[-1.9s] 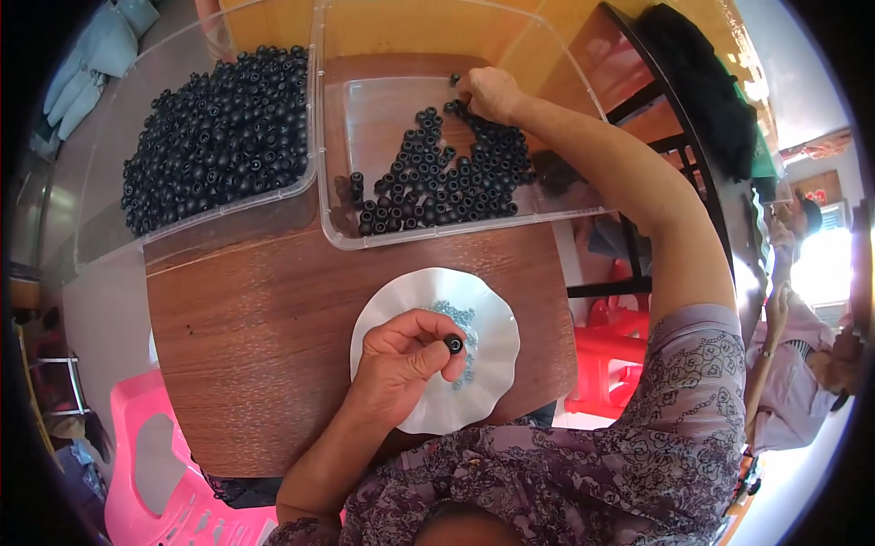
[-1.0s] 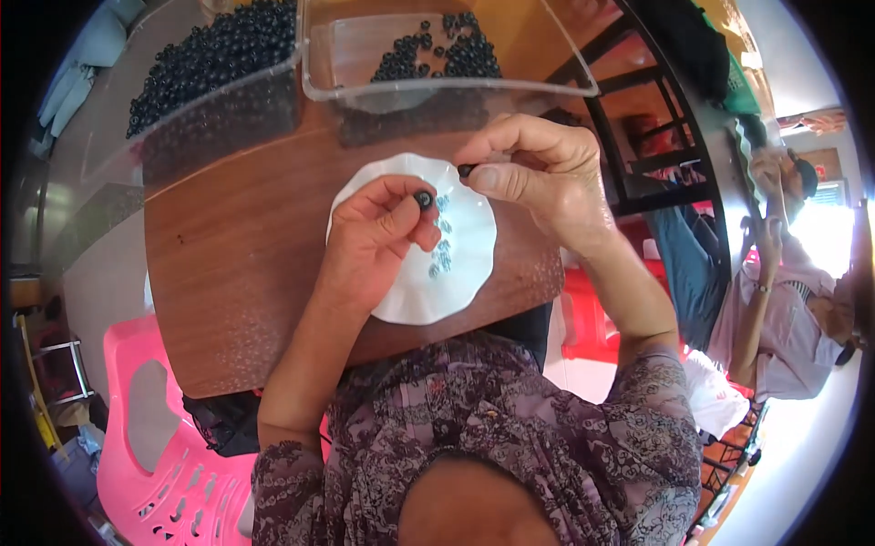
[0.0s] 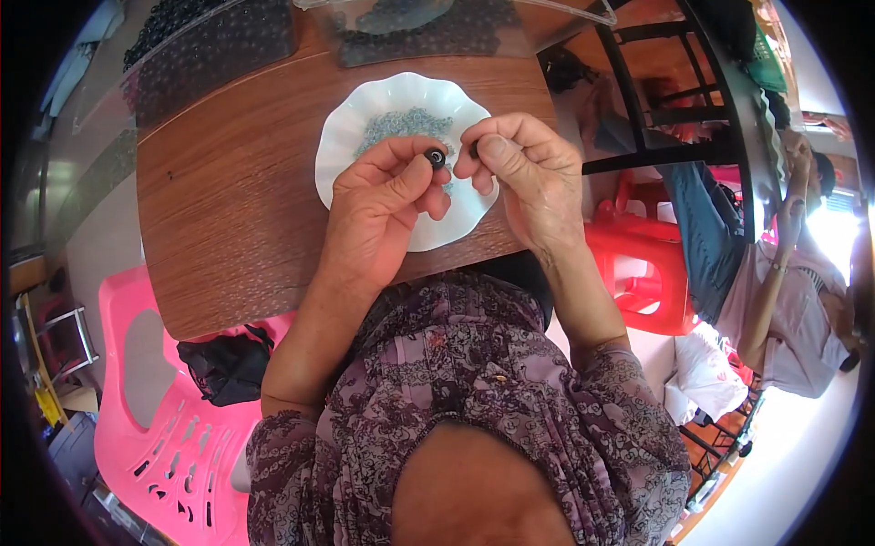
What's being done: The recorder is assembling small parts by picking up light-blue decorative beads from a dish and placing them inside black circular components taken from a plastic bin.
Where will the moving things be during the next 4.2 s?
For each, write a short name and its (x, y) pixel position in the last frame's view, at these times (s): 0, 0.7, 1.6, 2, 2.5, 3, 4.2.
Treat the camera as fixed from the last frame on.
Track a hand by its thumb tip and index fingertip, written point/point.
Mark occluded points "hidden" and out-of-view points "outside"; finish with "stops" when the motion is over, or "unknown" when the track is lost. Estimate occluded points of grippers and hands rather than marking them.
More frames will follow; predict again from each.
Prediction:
black round component: (435, 158) (437, 173) (444, 177) (444, 172) (447, 170) (451, 173) (435, 173)
small black plastic insert: (474, 150) (453, 168) (453, 171) (453, 168) hidden hidden hidden
left hand: (418, 160)/(435, 145) (432, 178)/(436, 159) (440, 180)/(443, 170) (436, 175)/(440, 165) (430, 168)/(438, 168) (437, 170)/(441, 172) (426, 175)/(427, 164)
right hand: (484, 142)/(471, 138) (465, 162)/(463, 148) (463, 168)/(463, 157) (458, 178)/(457, 155) (455, 184)/(458, 154) (455, 185)/(457, 158) (442, 187)/(447, 153)

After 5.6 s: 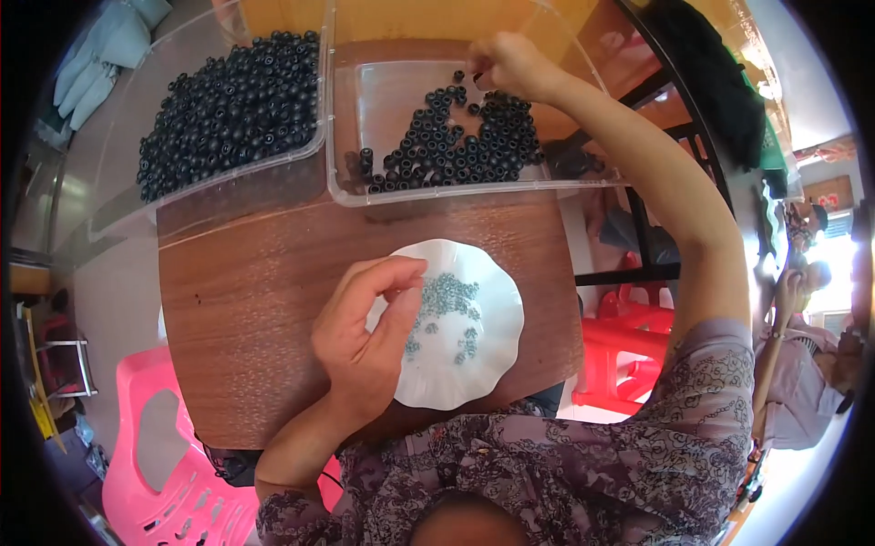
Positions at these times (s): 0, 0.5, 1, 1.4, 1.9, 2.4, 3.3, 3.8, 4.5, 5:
black round component: (477, 76) (463, 308) (444, 322) (404, 314) (417, 323) (446, 333) (459, 324) (460, 323) (441, 310) (451, 290)
left hand: (410, 291)/(410, 270) (439, 296)/(448, 269) (429, 322)/(443, 300) (392, 320)/(406, 302) (409, 330)/(419, 313) (441, 338)/(447, 322) (457, 332)/(458, 314) (447, 325)/(460, 315) (432, 313)/(442, 297) (427, 295)/(438, 281)
right hand: (483, 82)/(474, 71) (476, 322)/(474, 303) (460, 330)/(454, 319) (476, 329)/(465, 328) (460, 342)/(457, 335) (464, 319)/(467, 311) (470, 330)/(475, 319) (508, 316)/(509, 299) (479, 89)/(478, 88) (489, 60)/(479, 60)

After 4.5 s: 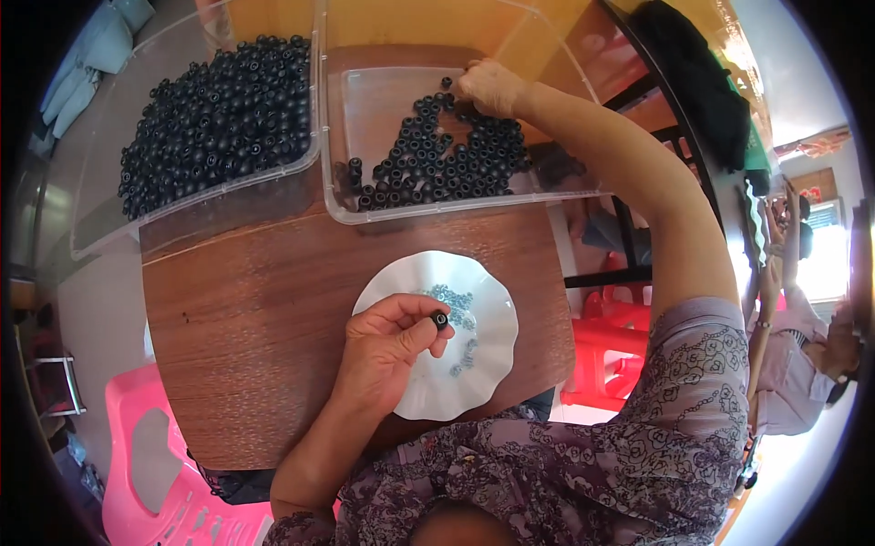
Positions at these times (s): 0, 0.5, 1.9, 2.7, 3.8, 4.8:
black round component: (439, 319) (449, 299) (480, 357) (488, 355) (491, 355) (486, 346)
left hand: (430, 322)/(439, 306) (426, 305)/(435, 290) (483, 364)/(480, 346) (473, 355)/(479, 347) (472, 356)/(481, 351) (473, 348)/(477, 342)
right hand: (468, 95)/(467, 93) (487, 67)/(477, 66) (499, 367)/(503, 355) (489, 365)/(501, 348) (491, 360)/(505, 344) (483, 350)/(497, 336)

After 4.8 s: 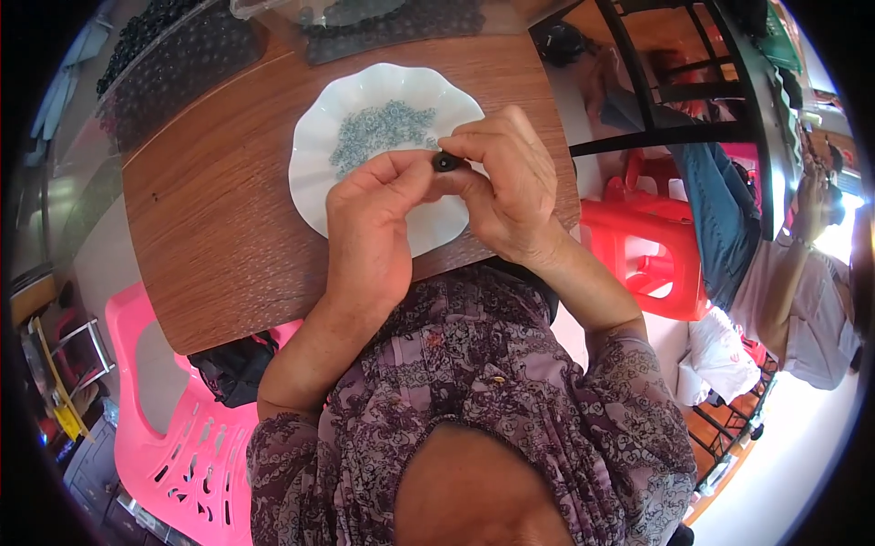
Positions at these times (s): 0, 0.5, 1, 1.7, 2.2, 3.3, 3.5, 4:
black round component: (446, 161) (177, 80) hidden hidden hidden hidden hidden hidden
left hand: (427, 162)/(435, 158) (185, 85)/(170, 66) unknown
right hand: (447, 172)/(454, 142) (485, 139)/(481, 114) (449, 121)/(432, 113) (448, 169)/(439, 155) (423, 170)/(428, 166) (454, 170)/(457, 142) (460, 168)/(464, 142) (462, 165)/(464, 142)

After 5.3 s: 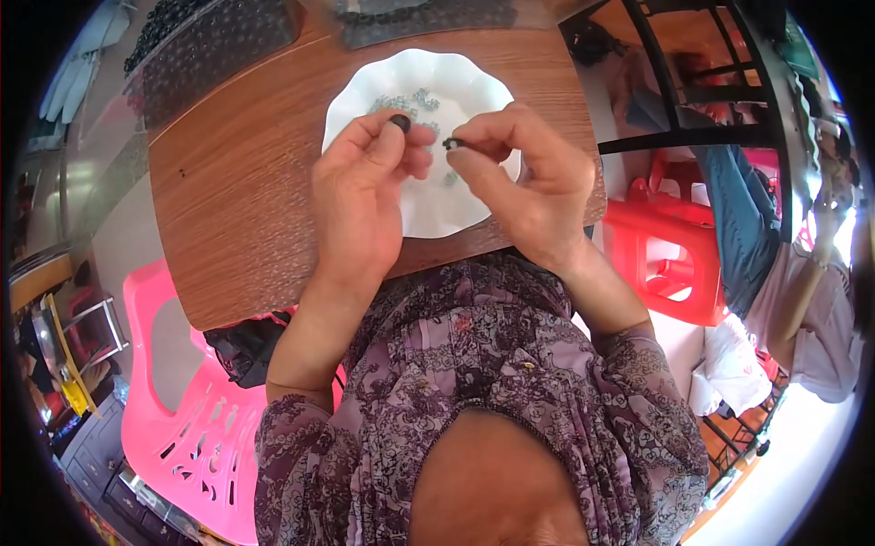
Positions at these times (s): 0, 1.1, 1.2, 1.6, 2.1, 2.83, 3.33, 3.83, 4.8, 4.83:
black round component: (399, 123) (454, 153) (457, 154) (454, 150) (444, 123) (453, 131) (472, 151) stops
small black plastic insert: (453, 143) hidden hidden hidden (432, 172) (465, 156) (491, 145) (489, 150) stops
left hand: (392, 124)/(407, 117) (441, 160)/(453, 142) (445, 160)/(456, 144) (441, 153)/(458, 143) (428, 124)/(450, 122) (439, 136)/(457, 125) (466, 163)/(467, 140) (476, 170)/(470, 142) (466, 160)/(472, 147) (466, 160)/(473, 147)
right hand: (461, 156)/(463, 139) (473, 162)/(471, 147) (476, 163)/(477, 150) (480, 170)/(466, 145) (478, 173)/(473, 153) (475, 181)/(471, 159) (503, 149)/(501, 126) (496, 157)/(496, 141) (490, 178)/(488, 138) (489, 176)/(488, 137)

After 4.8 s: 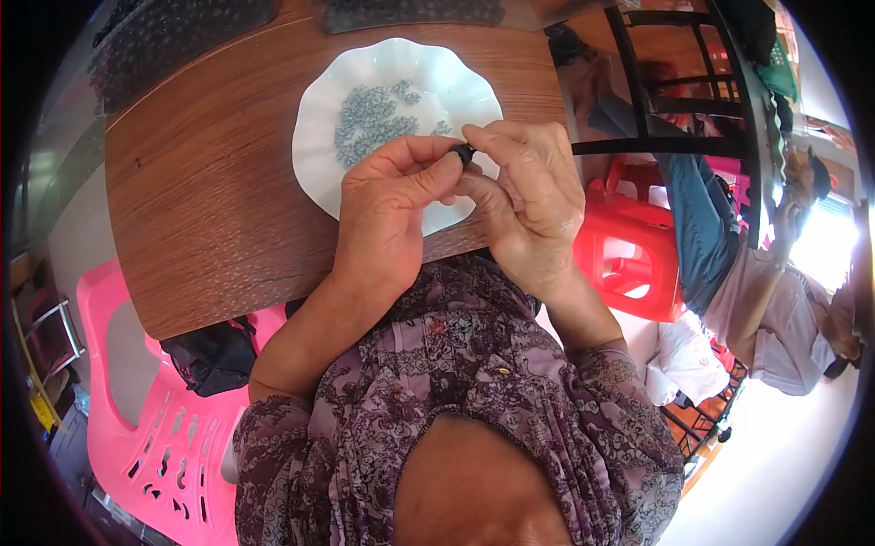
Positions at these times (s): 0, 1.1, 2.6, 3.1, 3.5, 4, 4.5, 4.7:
black round component: (462, 154) (467, 173) (357, 102) hidden hidden hidden hidden hidden
black round component: hidden hidden hidden hidden hidden outside (429, 61) (420, 91)
left hand: (451, 159)/(457, 146) (449, 164)/(457, 168) (360, 108)/(356, 84) unknown
right hand: (473, 177)/(479, 136) (460, 180)/(471, 151) (449, 144)/(469, 87) outside outside outside (441, 76)/(435, 40) (431, 112)/(436, 73)

